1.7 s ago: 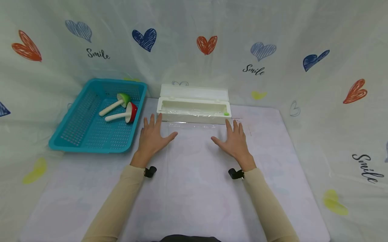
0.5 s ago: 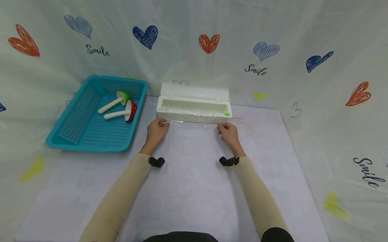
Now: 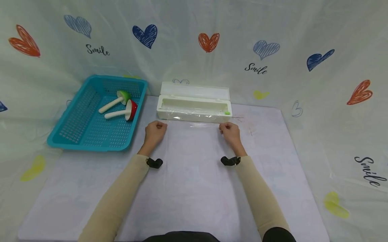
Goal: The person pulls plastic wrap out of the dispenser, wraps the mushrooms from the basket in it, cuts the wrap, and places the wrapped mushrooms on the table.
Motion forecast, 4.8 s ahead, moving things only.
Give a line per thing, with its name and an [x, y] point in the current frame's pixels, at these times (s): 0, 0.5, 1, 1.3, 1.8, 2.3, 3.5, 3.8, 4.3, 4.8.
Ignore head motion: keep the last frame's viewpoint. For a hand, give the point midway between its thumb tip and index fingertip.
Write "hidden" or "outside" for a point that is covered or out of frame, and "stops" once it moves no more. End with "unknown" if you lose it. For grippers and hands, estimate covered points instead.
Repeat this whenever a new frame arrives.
left hand: [162, 125] [162, 127] [169, 125] [165, 128] [164, 127] [164, 131] stops

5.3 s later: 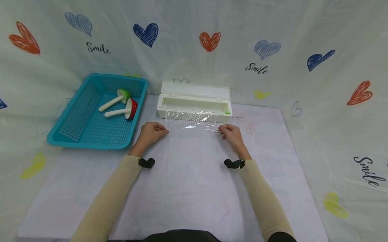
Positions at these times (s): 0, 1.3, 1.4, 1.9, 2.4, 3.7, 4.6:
clear plastic wrap sheet: [193, 122] [194, 122] [194, 122] [194, 123] [194, 123] [196, 114] [197, 106]
left hand: [163, 131] [160, 126] [160, 127] [162, 132] [162, 123] [163, 111] [162, 98]
right hand: [218, 128] [219, 129] [220, 129] [220, 129] [221, 125] [228, 112] [231, 104]

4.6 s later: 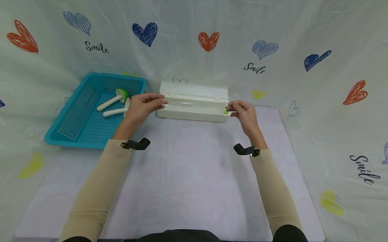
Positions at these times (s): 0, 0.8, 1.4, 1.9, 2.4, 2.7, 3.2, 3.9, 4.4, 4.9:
clear plastic wrap sheet: [196, 106] [194, 103] [193, 130] [192, 140] stops
left hand: [161, 98] [155, 96] [155, 137] [158, 161] [158, 165] [155, 168] [150, 133] [107, 92] [106, 97] [107, 101]
right hand: [229, 103] [233, 101] [226, 139] [219, 162] [220, 169] [224, 167] [213, 146] stops

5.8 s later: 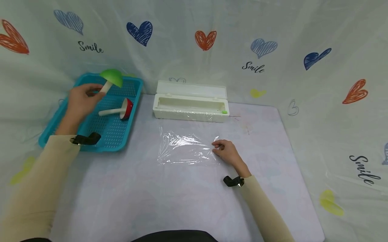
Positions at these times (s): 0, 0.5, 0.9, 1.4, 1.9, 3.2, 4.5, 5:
green-capped toy mushroom: [108, 84] [136, 90] [175, 114] [197, 135] [200, 143] [199, 144] [194, 141] [194, 141]
left hand: [99, 87] [127, 92] [166, 117] [188, 139] [192, 145] [188, 146] [173, 161] [168, 155]
right hand: [211, 149] [211, 149] [211, 149] [211, 149] [219, 155] [214, 143] [202, 137] [201, 137]

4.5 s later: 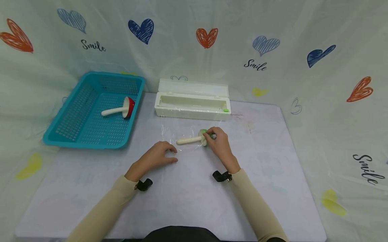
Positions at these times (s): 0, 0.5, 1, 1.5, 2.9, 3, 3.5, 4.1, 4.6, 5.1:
clear plastic wrap sheet: [189, 135] [188, 135] [190, 133] [190, 134] [192, 132] [192, 131] [192, 130] [191, 124] [191, 120] [193, 119]
green-capped toy mushroom: [195, 139] [196, 140] [195, 140] [196, 140] [197, 134] [197, 134] [196, 132] [196, 125] [196, 121] [195, 120]
left hand: [174, 158] [169, 153] [176, 133] [175, 131] [184, 139] [183, 138] [182, 136] [183, 132] [180, 123] [179, 121]
right hand: [203, 135] [203, 135] [201, 137] [201, 137] [203, 127] [204, 127] [202, 132] [200, 123] [202, 120] [209, 116]

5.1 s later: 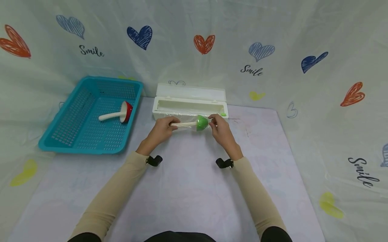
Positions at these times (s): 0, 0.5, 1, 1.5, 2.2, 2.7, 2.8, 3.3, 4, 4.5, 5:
clear plastic wrap sheet: [190, 123] [189, 118] [189, 115] [191, 111] [192, 113] [188, 126] [188, 128] [187, 130] [190, 133] [194, 133] [194, 133]
green-capped toy mushroom: [193, 124] [190, 119] [192, 116] [194, 110] [195, 114] [193, 129] [192, 130] [190, 131] [190, 133] [194, 132] [194, 132]
left hand: [176, 125] [176, 121] [176, 120] [175, 113] [173, 116] [173, 131] [172, 131] [166, 135] [168, 134] [187, 125] [202, 119]
right hand: [207, 120] [197, 118] [198, 114] [201, 109] [202, 113] [198, 128] [197, 129] [195, 131] [203, 126] [222, 115] [218, 122]

